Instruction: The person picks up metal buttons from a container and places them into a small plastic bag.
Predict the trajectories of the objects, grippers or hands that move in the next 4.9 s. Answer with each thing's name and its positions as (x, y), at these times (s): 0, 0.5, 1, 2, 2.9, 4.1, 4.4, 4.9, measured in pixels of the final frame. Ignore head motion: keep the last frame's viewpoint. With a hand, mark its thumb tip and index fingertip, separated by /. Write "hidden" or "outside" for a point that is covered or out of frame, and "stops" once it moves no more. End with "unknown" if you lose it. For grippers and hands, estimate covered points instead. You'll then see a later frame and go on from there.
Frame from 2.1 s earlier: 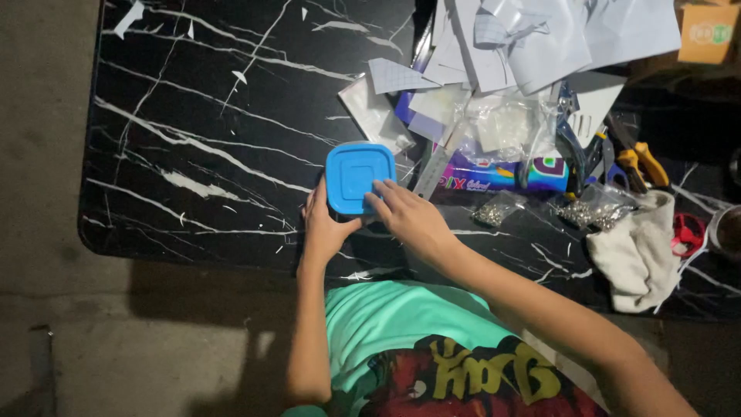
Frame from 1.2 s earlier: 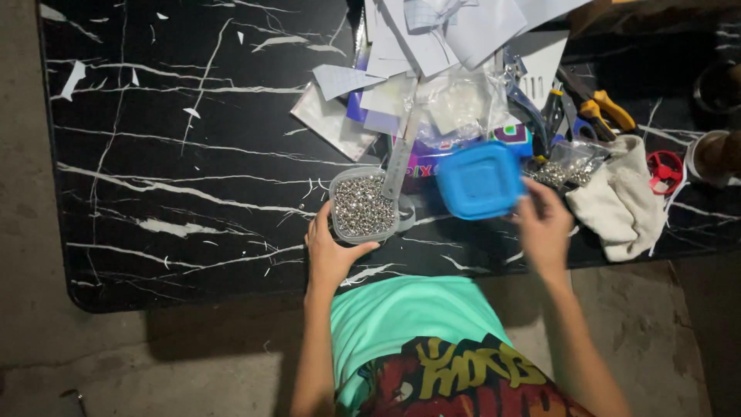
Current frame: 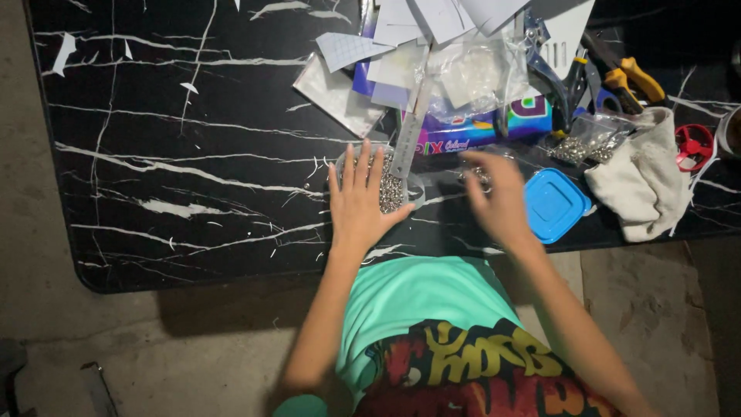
clear tub of metal buttons: (373, 190) (364, 196) (354, 193) stops
left hand: (412, 208)/(376, 145) (391, 214)/(362, 167) (364, 201)/(358, 192) (344, 195)/(352, 184) (353, 197)/(349, 177) (338, 206)/(321, 188) (337, 201)/(326, 183) (341, 197)/(339, 177)
right hand: (467, 176)/(467, 154) (420, 186)/(418, 170) (420, 198)/(416, 184) (424, 195)/(418, 183) (402, 208)/(398, 193) (382, 216)/(372, 197) (380, 213)/(377, 198) (378, 202)/(373, 188)

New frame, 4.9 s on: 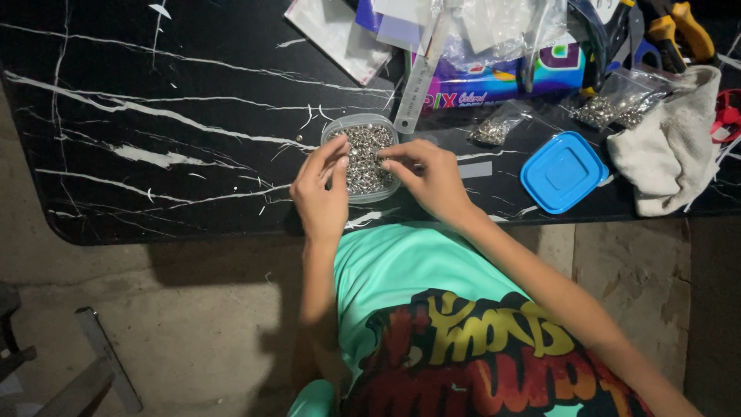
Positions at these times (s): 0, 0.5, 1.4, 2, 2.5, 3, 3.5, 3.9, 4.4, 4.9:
small plastic bag of metal buttons: (498, 125) (498, 125) (493, 131) (491, 132) (492, 132) (495, 133) (495, 133) (495, 133) (494, 134) (517, 121)
left hand: (344, 160)/(342, 136) (365, 163)/(357, 136) (348, 143)/(352, 126) (362, 184)/(353, 168) (366, 184)/(356, 168) (354, 162)/(349, 155) (365, 166)/(353, 146) (364, 162)/(350, 136) (371, 166)/(357, 142) (362, 156)/(362, 142)
right hand: (386, 167)/(381, 151) (418, 156)/(422, 140) (486, 138)/(510, 120) (485, 143)/(511, 123) (488, 142)/(513, 119) (500, 137)/(499, 133) (498, 139)/(499, 133) (497, 139)/(499, 133) (497, 139)/(497, 134) (527, 120)/(524, 124)

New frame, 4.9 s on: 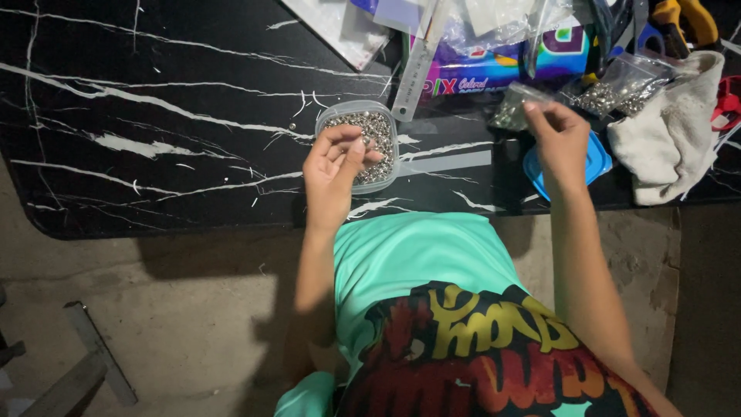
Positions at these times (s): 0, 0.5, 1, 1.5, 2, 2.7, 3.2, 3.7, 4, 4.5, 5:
small plastic bag of metal buttons: (518, 109) (532, 102) (539, 98) stops
small metal button: (366, 141) (361, 141) (372, 141) (381, 147) hidden hidden hidden hidden hidden hidden hidden
left hand: (360, 145)/(359, 130) (355, 145)/(359, 133) (367, 148)/(366, 131) (373, 154)/(374, 139) (377, 144)/(377, 137) (378, 132)/(373, 125) (369, 142)/(364, 137) (383, 136)/(378, 131) stops
right hand: (528, 108)/(524, 112) (551, 96)/(549, 97) (460, 124)/(472, 99) (423, 153)/(426, 139) (487, 140)/(511, 103) (485, 168)/(499, 132) (478, 176)/(485, 148) (490, 172)/(494, 148) (492, 166)/(498, 140) (498, 153)/(529, 120) (494, 156)/(521, 120)

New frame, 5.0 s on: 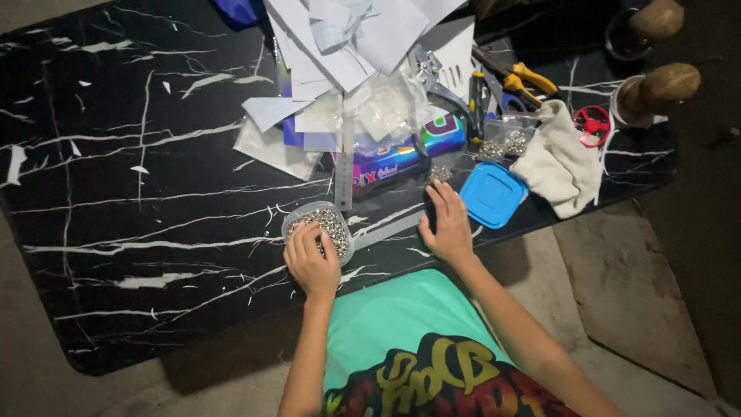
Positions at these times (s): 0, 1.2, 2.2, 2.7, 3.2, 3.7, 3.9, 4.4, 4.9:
blue plastic lid: (492, 195) (492, 195) (492, 195) (492, 195) (426, 212) (427, 202) (436, 199) (443, 198) (437, 211)
gray ribbon strip: (388, 231) (388, 231) (388, 231) (388, 231) (388, 231) (369, 235) (360, 237) (386, 229) (363, 227)
left hand: (324, 234)/(319, 231) (319, 230)/(314, 227) (378, 233)/(373, 227) (359, 230)/(354, 222) (330, 238)/(310, 224) (389, 244)/(383, 221) (413, 252)/(389, 219) (416, 255)/(403, 225) (421, 250)/(404, 216)
right hand: (423, 217)/(430, 186) (433, 195)/(438, 173) (384, 222)/(376, 227) (449, 192)/(450, 183) (410, 235)/(406, 226) (410, 219)/(404, 214) (421, 206)/(417, 201) (458, 194)/(468, 169) (459, 187)/(466, 186)

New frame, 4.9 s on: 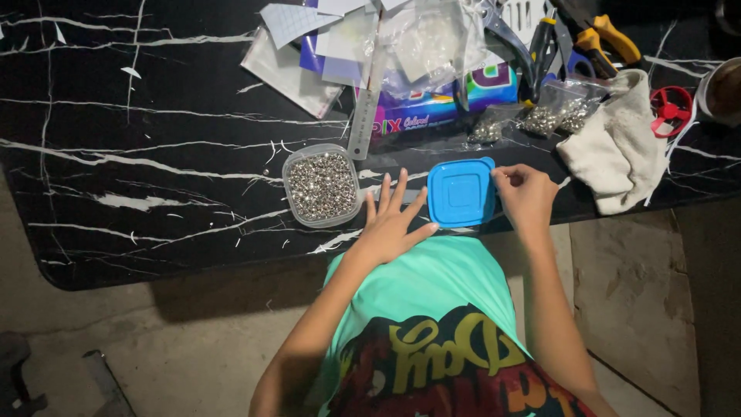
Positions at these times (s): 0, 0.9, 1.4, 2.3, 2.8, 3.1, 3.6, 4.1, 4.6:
blue plastic lid: (461, 192) (445, 172) (440, 178) stops
left hand: (435, 230)/(425, 189) (425, 216)/(412, 171) (420, 214)/(411, 171) (330, 184)/(313, 166) (319, 175)/(315, 165) (314, 170)/(312, 161) (315, 177)/(314, 167) (322, 180)/(316, 172) (325, 179)/(318, 174)
right hand: (496, 170)/(502, 171) (486, 149)/(482, 151) (474, 165)/(476, 159) (453, 173)/(451, 167) (457, 169)/(457, 164) (463, 162)/(460, 154) (474, 174)/(475, 162) (455, 177)/(459, 172) (457, 173)/(460, 170)

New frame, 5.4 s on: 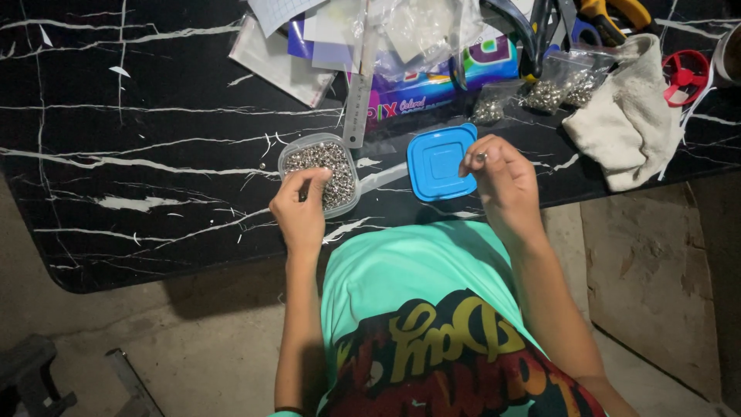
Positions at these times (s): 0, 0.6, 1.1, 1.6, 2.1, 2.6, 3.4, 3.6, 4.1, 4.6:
small metal button: (480, 158) (465, 151) hidden hidden hidden hidden (441, 155) stops
left hand: (327, 173)/(323, 171) (325, 169)/(320, 157) (353, 176)/(350, 157) (360, 175)/(357, 168) (331, 181)/(319, 163) (331, 180)/(325, 173) (381, 196)/(377, 165) (391, 199)/(387, 162) (369, 191)/(381, 162) (273, 165)/(258, 148)
right hand: (493, 149)/(477, 168) (466, 156)/(472, 149) (451, 160)/(456, 143) (441, 167)/(442, 143) (402, 173)/(400, 160) (391, 180)/(387, 171) (409, 204)/(407, 183) (397, 209)/(393, 188) (407, 198)/(415, 186) (480, 158)/(487, 152)

